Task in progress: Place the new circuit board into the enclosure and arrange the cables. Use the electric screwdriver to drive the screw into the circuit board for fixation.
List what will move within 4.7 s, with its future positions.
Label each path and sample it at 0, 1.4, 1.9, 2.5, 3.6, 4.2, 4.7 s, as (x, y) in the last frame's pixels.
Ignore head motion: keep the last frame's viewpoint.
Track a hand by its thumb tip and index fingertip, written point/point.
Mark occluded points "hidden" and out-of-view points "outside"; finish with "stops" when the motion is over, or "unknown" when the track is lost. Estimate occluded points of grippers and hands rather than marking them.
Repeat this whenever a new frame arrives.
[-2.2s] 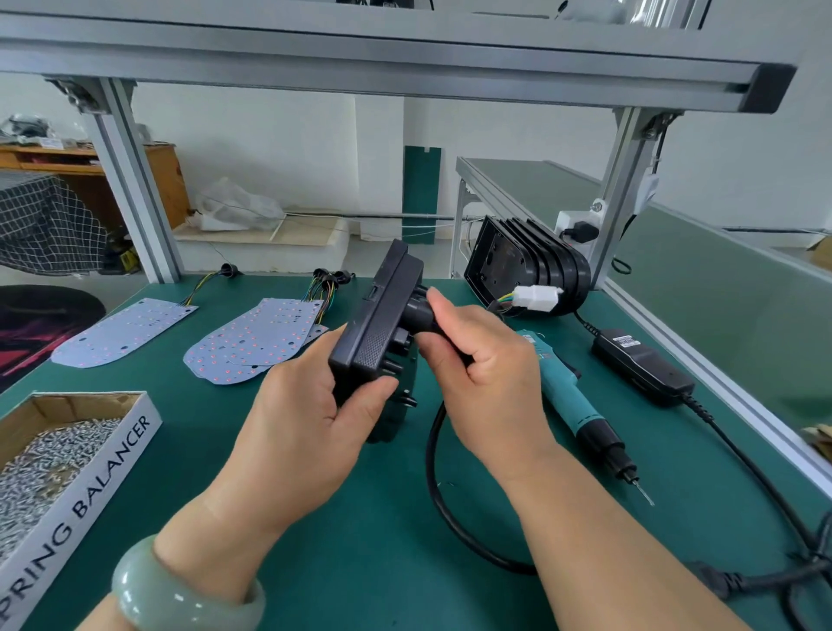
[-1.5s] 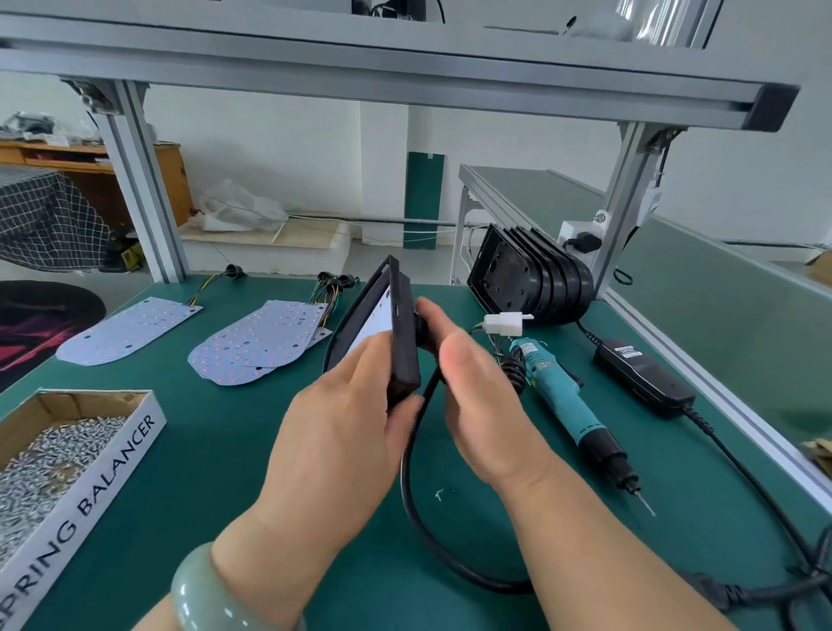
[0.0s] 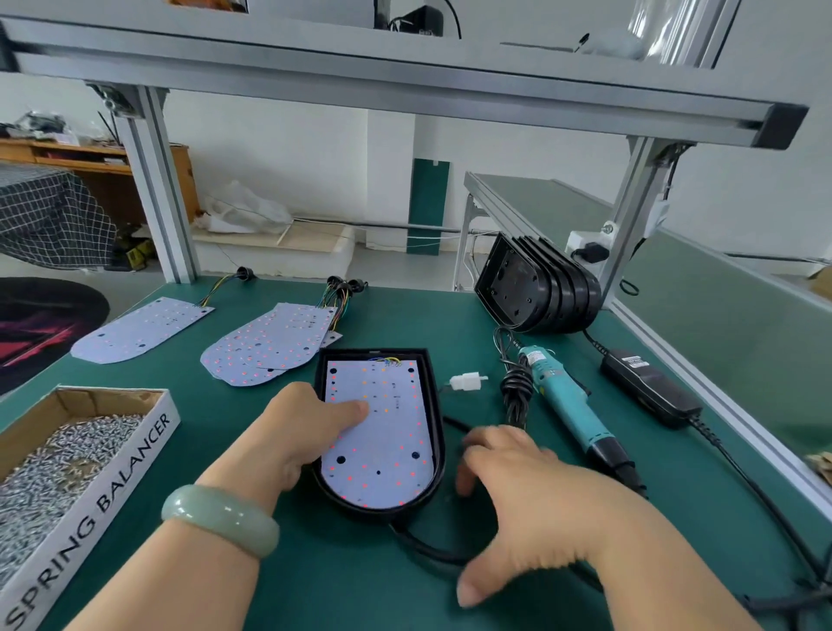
black enclosure with LED board and cable: (378, 429) (410, 446) stops
teal electric screwdriver: (575, 414) (585, 388) (687, 324) (580, 376) (622, 412) (620, 413) (621, 394)
right hand: (453, 601)/(456, 492) (575, 409)/(580, 416) (674, 307)/(642, 304) (579, 351)/(535, 334) (618, 359)/(612, 382) (614, 356)/(605, 378) (657, 353)/(607, 360)

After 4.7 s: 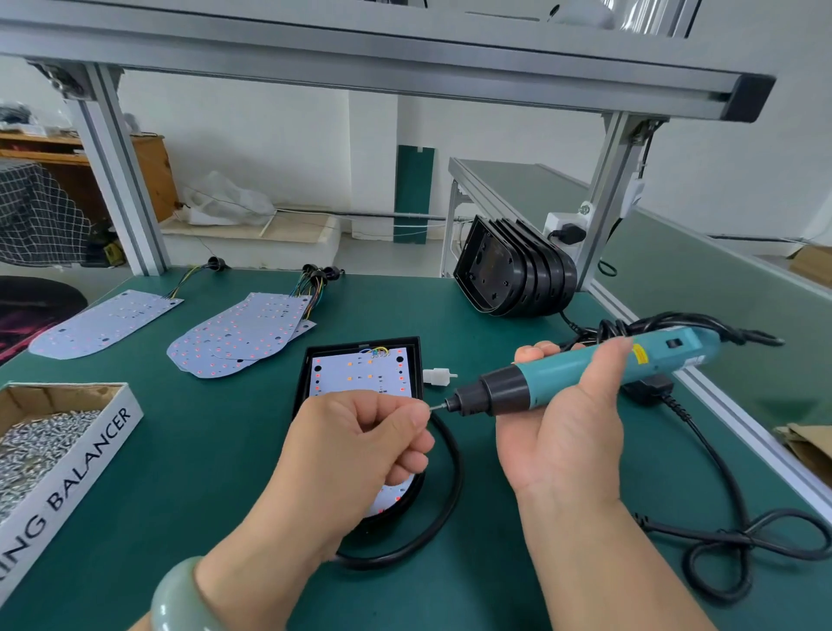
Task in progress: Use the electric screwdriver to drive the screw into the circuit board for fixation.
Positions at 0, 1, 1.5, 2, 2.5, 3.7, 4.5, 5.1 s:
black enclosure with LED board and cable: (363, 410) (363, 410) (363, 410) (363, 410) (363, 410) (363, 410) (363, 410) (403, 435)
teal electric screwdriver: (585, 372) (570, 348) (536, 342) (616, 345) (617, 362) (612, 376) (627, 377) (578, 359)
small silver screw: (429, 409) hidden hidden hidden hidden (422, 414) (421, 417) (408, 479)
left hand: (417, 405)/(428, 429) (331, 375)/(357, 362) (395, 378)/(432, 376) (347, 389)/(360, 367) (377, 408)/(390, 389) (412, 399)/(424, 435) (318, 374)/(295, 357) (386, 435)/(370, 440)
right hand: (620, 329)/(573, 338) (586, 328)/(563, 314) (540, 335)/(542, 312) (644, 307)/(590, 297) (601, 315)/(593, 329) (593, 325)/(600, 341) (627, 324)/(610, 336) (523, 330)/(532, 351)

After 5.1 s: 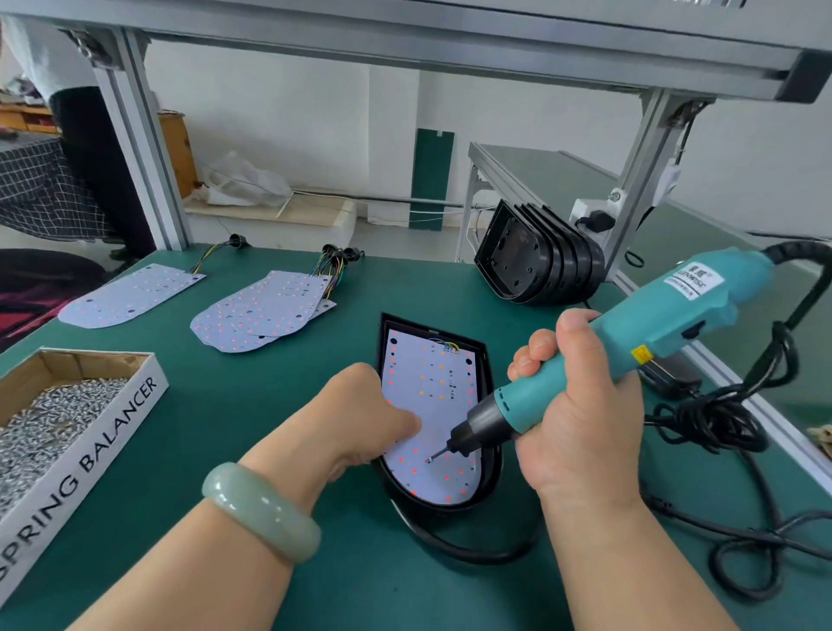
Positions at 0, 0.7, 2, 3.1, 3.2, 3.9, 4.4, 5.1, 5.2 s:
black enclosure with LED board and cable: (433, 414) (432, 418) (409, 412) stops
teal electric screwdriver: (618, 345) (577, 306) (647, 342) (593, 341) (596, 341) (617, 350) (625, 351) (623, 361) (621, 362)
small silver screw: (430, 459) (430, 460) (413, 458) stops
small silver screw: hidden hidden hidden hidden hidden hidden (441, 376) (458, 373) (460, 372)
left hand: (406, 416)/(391, 420) (406, 412)/(383, 399) (337, 335)/(319, 348) (52, 420)/(30, 443) (57, 400)/(45, 421) (376, 342)/(381, 341) (432, 365)/(440, 389) (447, 373)/(456, 377) (446, 371)/(456, 381)
right hand: (559, 313)/(569, 334) (502, 306)/(512, 319) (590, 318)/(591, 285) (560, 298)/(563, 296) (566, 298)/(569, 296) (621, 297)/(609, 301) (633, 295)/(616, 301) (637, 304)/(619, 320) (634, 305)/(616, 321)

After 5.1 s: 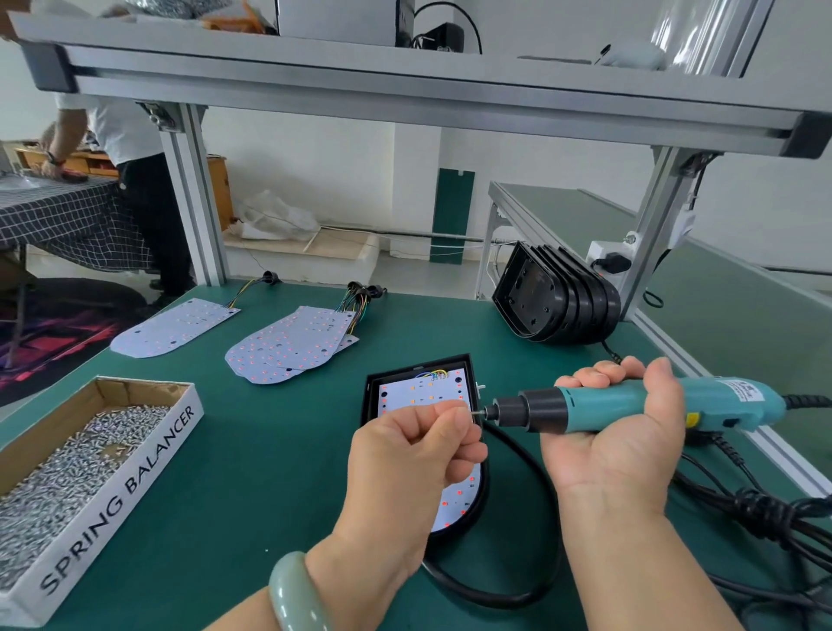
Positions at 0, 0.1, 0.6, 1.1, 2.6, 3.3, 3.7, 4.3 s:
black enclosure with LED board and cable: (424, 445) (424, 445) (424, 445) (424, 445) (448, 450) (422, 454) stops
teal electric screwdriver: (634, 406) (632, 406) (629, 406) (679, 405) (586, 318) (684, 411) (693, 416) (681, 417)
small silver screw: (473, 412) (475, 412) (468, 411) (486, 395) (482, 414) hidden hidden hidden
left hand: (462, 412)/(471, 416) (461, 410)/(471, 420) (460, 415)/(477, 411) (397, 390)/(343, 358) (439, 428)/(399, 406) (399, 391)/(361, 366) (128, 436)/(121, 470) (96, 436)/(85, 460)
right hand: (646, 350)/(629, 365) (643, 351)/(625, 366) (645, 348)/(625, 367) (684, 349)/(671, 366) (533, 304)/(547, 319) (655, 352)/(652, 374) (680, 354)/(665, 371) (666, 357)/(655, 377)

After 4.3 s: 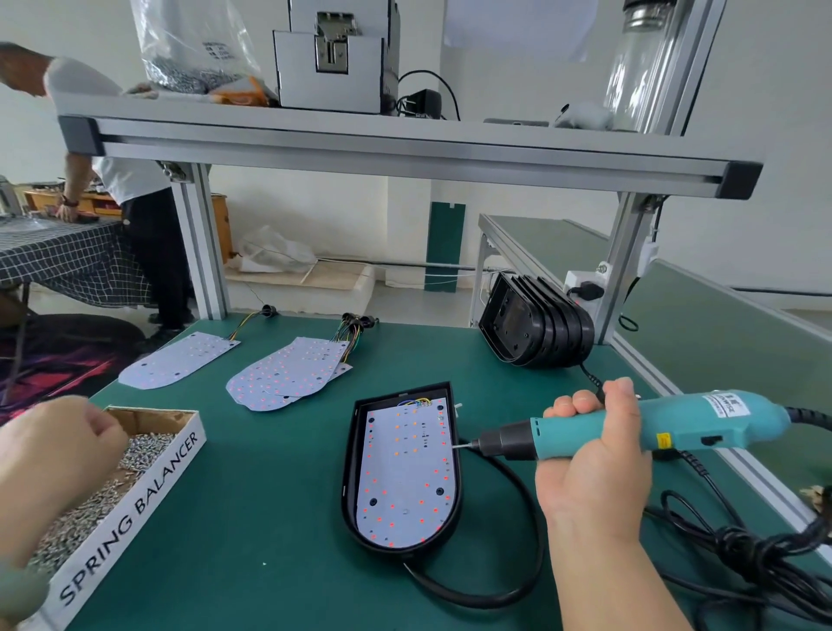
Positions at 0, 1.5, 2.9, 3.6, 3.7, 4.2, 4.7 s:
black enclosure with LED board and cable: (403, 468) (403, 468) (423, 471) stops
teal electric screwdriver: (630, 428) (612, 433) (601, 389) (500, 343) (492, 333) (462, 319) (590, 333)
small silver screw: hidden (438, 441) (417, 418) (387, 417) (387, 417) (385, 418) hidden
left hand: (105, 463)/(95, 486) (422, 432)/(433, 454) (414, 455)/(375, 450) (417, 455)/(381, 444) stops
right hand: (616, 375)/(608, 393) (616, 375)/(597, 394) (568, 337)/(567, 356) (461, 316)/(470, 324) (450, 310)/(460, 317) (414, 308)/(431, 318) (556, 289)/(558, 315)

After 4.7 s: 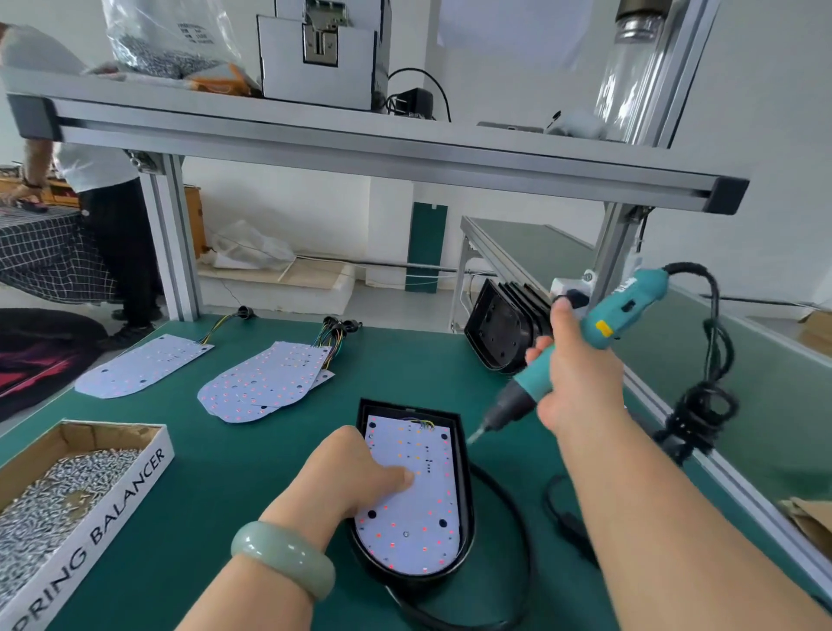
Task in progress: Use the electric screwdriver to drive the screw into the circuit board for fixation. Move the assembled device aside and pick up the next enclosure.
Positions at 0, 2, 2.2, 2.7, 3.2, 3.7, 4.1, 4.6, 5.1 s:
teal electric screwdriver: (581, 345) (581, 462) stops
empty black enclosure: (498, 327) (498, 327) (498, 327) (498, 327) (498, 327) (498, 327) (485, 327) (454, 368) (391, 417)

